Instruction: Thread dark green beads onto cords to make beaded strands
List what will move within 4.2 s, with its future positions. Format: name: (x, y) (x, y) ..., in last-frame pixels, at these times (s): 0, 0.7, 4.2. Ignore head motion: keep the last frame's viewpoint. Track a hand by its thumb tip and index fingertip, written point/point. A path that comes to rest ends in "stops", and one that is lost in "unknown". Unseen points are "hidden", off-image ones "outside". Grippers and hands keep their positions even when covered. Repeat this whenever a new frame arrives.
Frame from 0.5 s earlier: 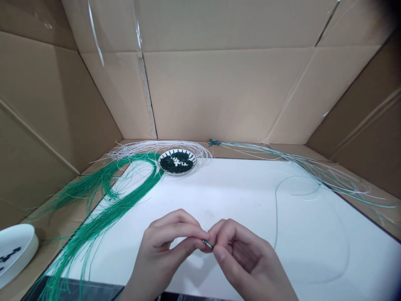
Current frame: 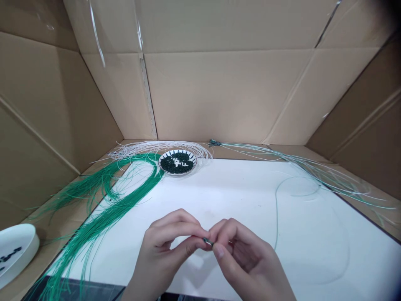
thin cord strung with dark green beads: (209, 243) (207, 242) (239, 254)
left hand: (208, 239)/(215, 243) (208, 241)/(215, 241) (230, 247)/(236, 257)
right hand: (210, 238)/(218, 255) (210, 238)/(212, 254) (287, 293)/(277, 257)

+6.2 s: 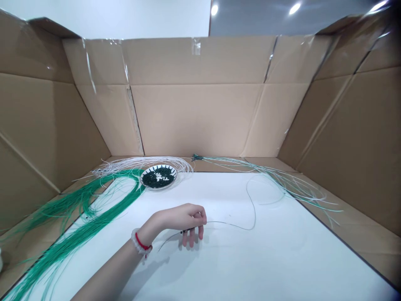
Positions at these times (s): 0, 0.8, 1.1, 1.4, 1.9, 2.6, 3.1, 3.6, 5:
thin cord strung with dark green beads: (200, 224) (197, 210) (197, 194) (199, 181) (203, 164) (202, 175) (198, 179) (201, 173) (198, 179)
left hand: (208, 224)/(203, 227) (203, 208)/(200, 216) (199, 195)/(195, 203) (198, 180)/(192, 189) (191, 167)/(193, 177) (203, 175)/(200, 187) (199, 178)/(196, 190) stops

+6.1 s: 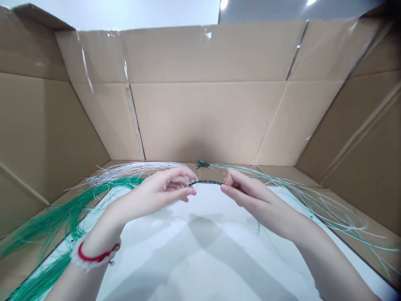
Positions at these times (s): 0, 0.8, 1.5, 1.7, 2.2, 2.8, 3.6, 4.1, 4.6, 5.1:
thin cord strung with dark green beads: (208, 181) (215, 185) (222, 189) (222, 189) (219, 190) (217, 197) (212, 200) stops
left hand: (196, 187)/(197, 186) (189, 178)/(189, 188) (194, 180)/(193, 194) (192, 179)/(191, 191) (204, 208)/(207, 194) (202, 198)/(205, 202) (189, 198)/(200, 202) (190, 200)/(200, 206) (192, 202)/(200, 206) (193, 204)/(200, 207)
right hand: (222, 184)/(236, 197) (236, 195)/(238, 189) (231, 194)/(234, 195) (231, 194)/(234, 196) (229, 194)/(234, 195) (226, 201)/(232, 204) (225, 206)/(227, 209) stops

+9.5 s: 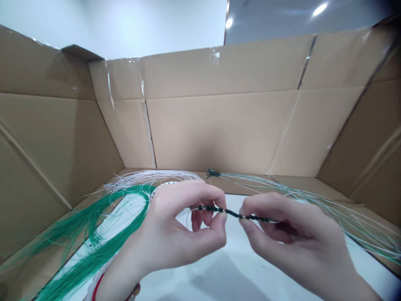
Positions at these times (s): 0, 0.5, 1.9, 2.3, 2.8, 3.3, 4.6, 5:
thin cord strung with dark green beads: (232, 213) (256, 181) (249, 179) (245, 182) (235, 195) (234, 228) (245, 242) (249, 238)
left hand: (212, 213)/(222, 219) (192, 187)/(191, 188) (219, 185)/(213, 183) (215, 177)/(214, 179) (216, 181)/(215, 187) (230, 198)/(230, 205) (234, 199)/(233, 208) (232, 195)/(228, 206)
right hand: (247, 220)/(243, 224) (265, 188)/(266, 193) (257, 183)/(259, 186) (253, 187)/(256, 190) (234, 217)/(227, 194) (232, 201)/(233, 211) (230, 204)/(236, 217) (228, 200)/(234, 210)

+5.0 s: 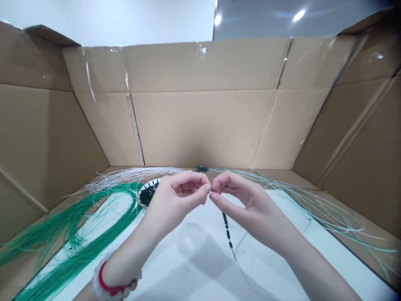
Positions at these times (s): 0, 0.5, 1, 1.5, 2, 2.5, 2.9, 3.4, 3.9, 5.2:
thin cord strung with dark green beads: (226, 224) (234, 193) (249, 199) (247, 204) (248, 203) (248, 205) (248, 204) (248, 203) (246, 205) (242, 197)
left hand: (213, 186)/(209, 196) (213, 184)/(213, 195) (210, 181)/(210, 171) (213, 184)/(214, 174) (214, 185)/(215, 177) (214, 184)/(214, 178) (214, 185)/(214, 178) (215, 185)/(216, 178) (214, 186)/(216, 179) (213, 189)/(217, 195)
right hand: (209, 191)/(214, 200) (217, 181)/(215, 193) (231, 193)/(234, 201) (229, 194)/(229, 202) (231, 193)/(230, 200) (231, 195)/(231, 202) (230, 195)/(229, 202) (231, 194)/(228, 201) (229, 192)/(226, 201) (221, 192)/(222, 198)

